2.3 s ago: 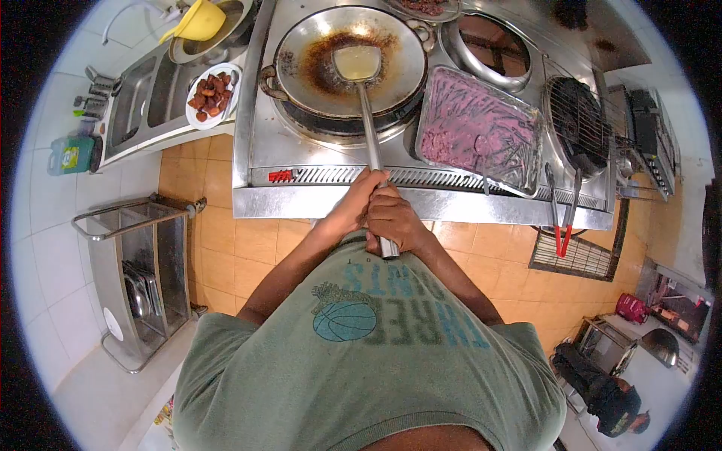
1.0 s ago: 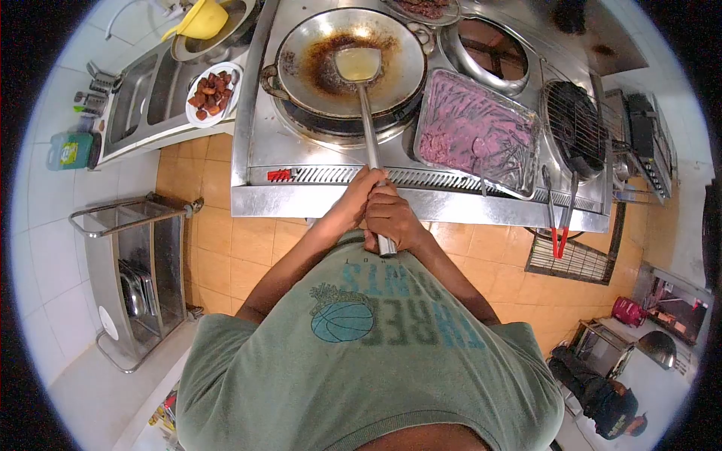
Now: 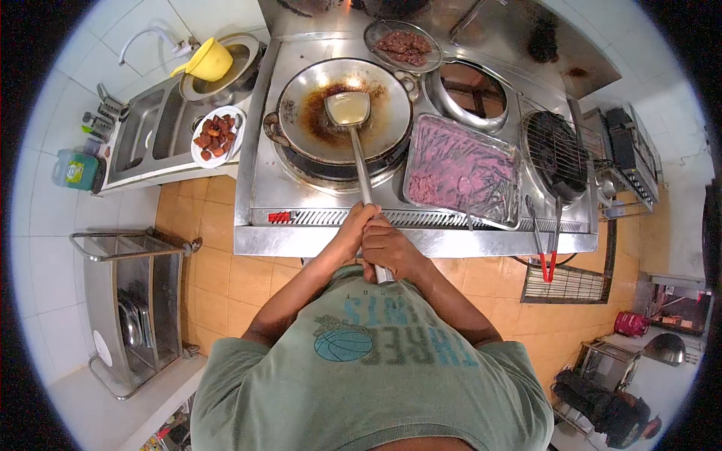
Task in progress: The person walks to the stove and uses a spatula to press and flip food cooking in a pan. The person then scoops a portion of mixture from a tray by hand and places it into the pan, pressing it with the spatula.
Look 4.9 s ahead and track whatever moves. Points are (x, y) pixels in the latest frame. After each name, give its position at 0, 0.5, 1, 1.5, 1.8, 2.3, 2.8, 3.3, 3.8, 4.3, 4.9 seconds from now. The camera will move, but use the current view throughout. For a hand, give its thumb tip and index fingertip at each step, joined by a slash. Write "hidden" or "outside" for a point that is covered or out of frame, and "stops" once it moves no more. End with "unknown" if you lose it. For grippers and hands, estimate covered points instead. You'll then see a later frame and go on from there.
long metal spatula: (361, 167) (370, 156) (370, 161) (356, 166) (353, 171) (357, 172) (359, 171) (359, 168) (359, 173) (358, 175) (377, 166)
left hand: (376, 204)/(377, 209) (381, 196)/(386, 203) (374, 202)/(383, 209) (364, 200)/(369, 207) (367, 207)/(364, 215) (372, 206)/(369, 214) (373, 208)/(372, 217) (373, 211)/(371, 217) (373, 211)/(372, 219) (372, 212)/(372, 221) (378, 214)/(387, 218)
right hand: (366, 268)/(376, 260) (374, 278)/(376, 264) (365, 289)/(363, 273) (350, 271)/(350, 262) (352, 271)/(352, 260) (358, 262)/(366, 261) (358, 264)/(370, 264) (356, 267)/(368, 266) (359, 265)/(372, 265) (356, 272)/(370, 272) (373, 295)/(361, 288)

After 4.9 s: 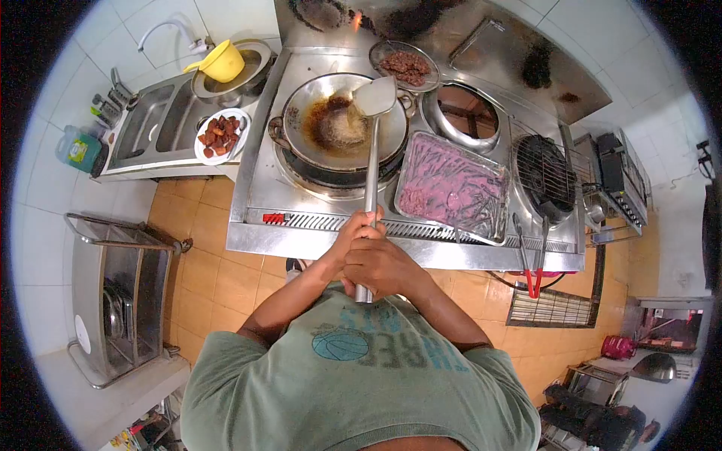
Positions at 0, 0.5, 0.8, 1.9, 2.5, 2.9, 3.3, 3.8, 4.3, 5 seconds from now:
long metal spatula: (372, 167) (368, 169) (379, 171) (372, 178) (378, 176) (375, 181) (379, 176) (425, 170) (415, 166) (402, 170)
minced meat patty: (347, 126) (347, 126) (347, 126) (346, 117) (337, 121) (321, 125) (332, 129) (341, 131) (341, 131) (337, 114)
left hand: (371, 212)/(379, 218) (369, 183)/(397, 195) (383, 171)/(405, 204) (397, 209)/(392, 227) (316, 234)/(310, 242) (308, 236)/(303, 241) (308, 236)/(302, 241) (255, 251)/(256, 256) (237, 223)/(239, 226) (246, 219)/(248, 224)
right hand: (360, 289)/(349, 280) (368, 247)/(379, 251) (392, 179)/(407, 188) (412, 226)/(396, 216) (391, 247)/(395, 218) (405, 248)/(401, 225) (411, 253)/(408, 227) (447, 224)/(445, 204) (463, 203)/(451, 193) (453, 207)/(438, 201)

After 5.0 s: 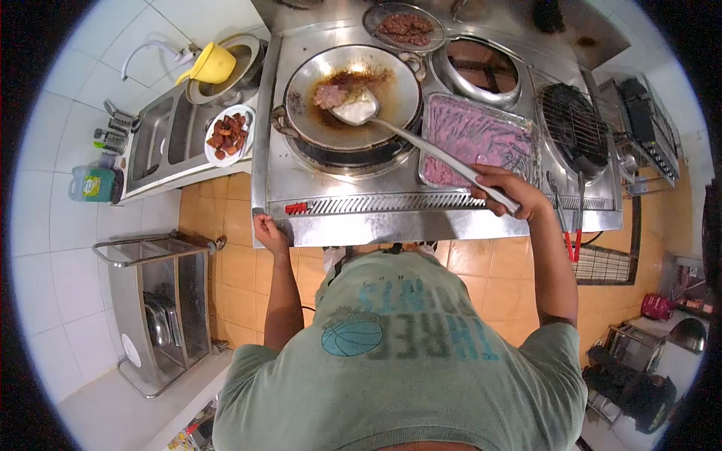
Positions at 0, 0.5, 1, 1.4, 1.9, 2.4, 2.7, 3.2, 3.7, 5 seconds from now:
long metal spatula: (419, 142) (403, 141) (401, 148) (396, 143) (390, 150) (417, 145) (423, 144) (403, 146) (408, 158) (384, 160)
minced meat patty: (329, 97) (335, 89) (322, 100) (323, 98) (336, 117) (347, 109) (347, 109) (347, 109) hidden hidden
left hand: (267, 216)/(270, 220) (270, 214)/(271, 219) (271, 213)/(272, 219) (271, 214)/(272, 219) (271, 214)/(272, 219) (272, 215)/(272, 219) (271, 213)/(272, 218) (270, 217)/(272, 222) (375, 208)/(369, 191) (409, 212)/(404, 203)
right hand: (480, 179)/(464, 172) (444, 203)/(438, 176) (450, 220)/(442, 191) (443, 223)/(438, 186) (442, 231)/(436, 194) (460, 219)/(457, 184) (462, 219)/(460, 183) (442, 224)/(439, 192) (428, 220)/(421, 194) (389, 256)/(401, 250)

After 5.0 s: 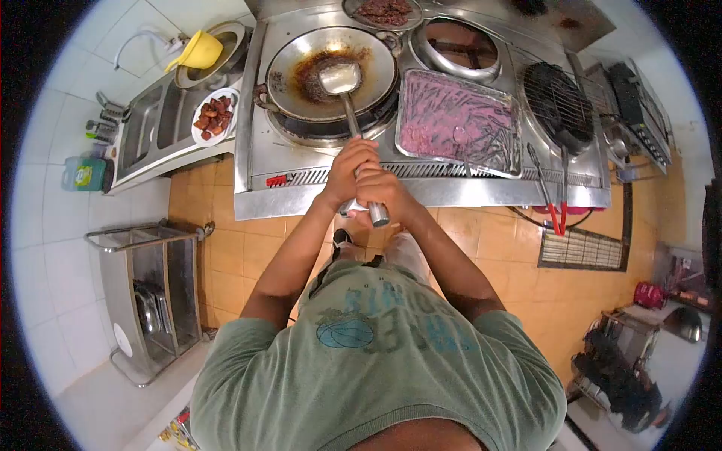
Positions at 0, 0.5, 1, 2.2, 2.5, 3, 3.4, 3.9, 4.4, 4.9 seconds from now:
long metal spatula: (352, 120) (322, 128) (325, 126) (347, 120) (373, 113) (391, 106) (394, 106) (397, 106) (400, 111) (403, 116)
left hand: (379, 171)/(374, 162) (356, 169)/(345, 169) (356, 164)/(341, 170) (382, 160)/(366, 169) (406, 148)/(390, 156) (430, 140)/(417, 148) (426, 143)/(414, 150) (422, 143)/(412, 152) (420, 145)/(408, 153) (427, 137)/(420, 147)
right hand: (357, 210)/(369, 203) (323, 207)/(333, 207) (322, 215)/(329, 211) (357, 209)/(365, 209) (390, 207)/(396, 199) (426, 198)/(431, 190) (424, 193)/(433, 188) (417, 201)/(420, 192) (423, 205)/(423, 197) (457, 158)/(436, 168)

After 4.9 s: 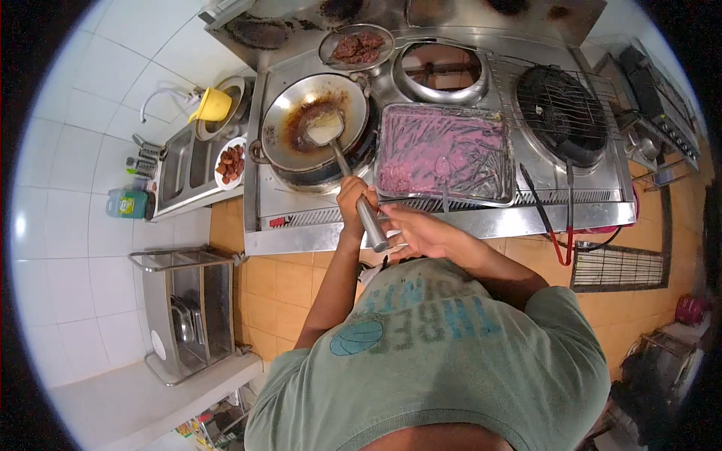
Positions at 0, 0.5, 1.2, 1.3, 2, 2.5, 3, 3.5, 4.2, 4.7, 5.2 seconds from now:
long metal spatula: (344, 167) (351, 164) (353, 156) (351, 152) (371, 134) (384, 91) (363, 88) (359, 135) (350, 138) (354, 137) (364, 113)
minced meat patty: hidden hidden (315, 130) (315, 130) (315, 130) (315, 130) (315, 130) (303, 127) (294, 132) (290, 133) (296, 124)
left hand: (372, 183)/(365, 194) (377, 188)/(365, 173) (369, 225)/(363, 214) (369, 225)/(364, 216) (361, 225)/(359, 218) (275, 229)/(264, 247) stops
right hand: (387, 204)/(376, 214) (382, 203)/(378, 209) (391, 216)/(388, 207) (392, 215)/(387, 201) (420, 195)/(417, 169) (445, 99)/(425, 81) (424, 48)/(419, 52) (433, 147)/(430, 154) (419, 190)/(415, 174) (430, 190)/(423, 169) (431, 162)/(422, 146)

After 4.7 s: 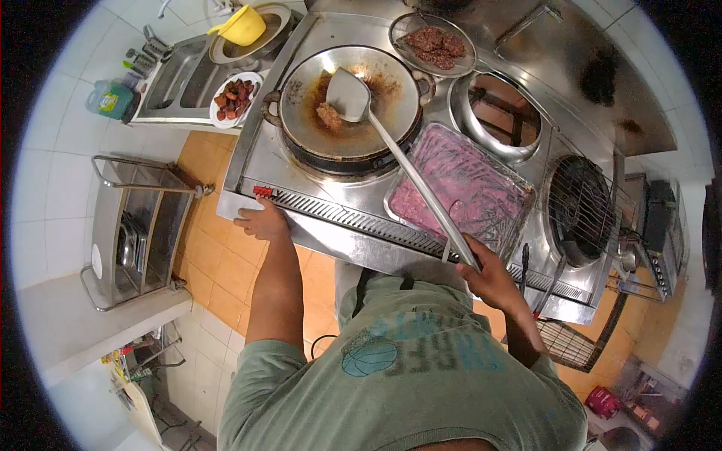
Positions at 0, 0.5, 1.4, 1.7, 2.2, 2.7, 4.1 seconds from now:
long metal spatula: (405, 163) (431, 146) (438, 159) (453, 145) (432, 131) (420, 142) (419, 132)
minced meat patty: (329, 116) (345, 113) (332, 124) (338, 123) (321, 98) (325, 80) (356, 112)
left hand: (259, 196)/(238, 212) (259, 200)/(239, 212) (259, 201)/(239, 212) (259, 200)/(239, 212) (259, 200)/(239, 212) (259, 201)/(240, 212) (250, 211)/(239, 213)
right hand: (458, 266)/(458, 236) (474, 242)/(470, 214) (498, 219)/(489, 196) (529, 188)/(512, 164) (505, 168)/(488, 153) (466, 205)/(456, 178) (462, 214)/(459, 171)

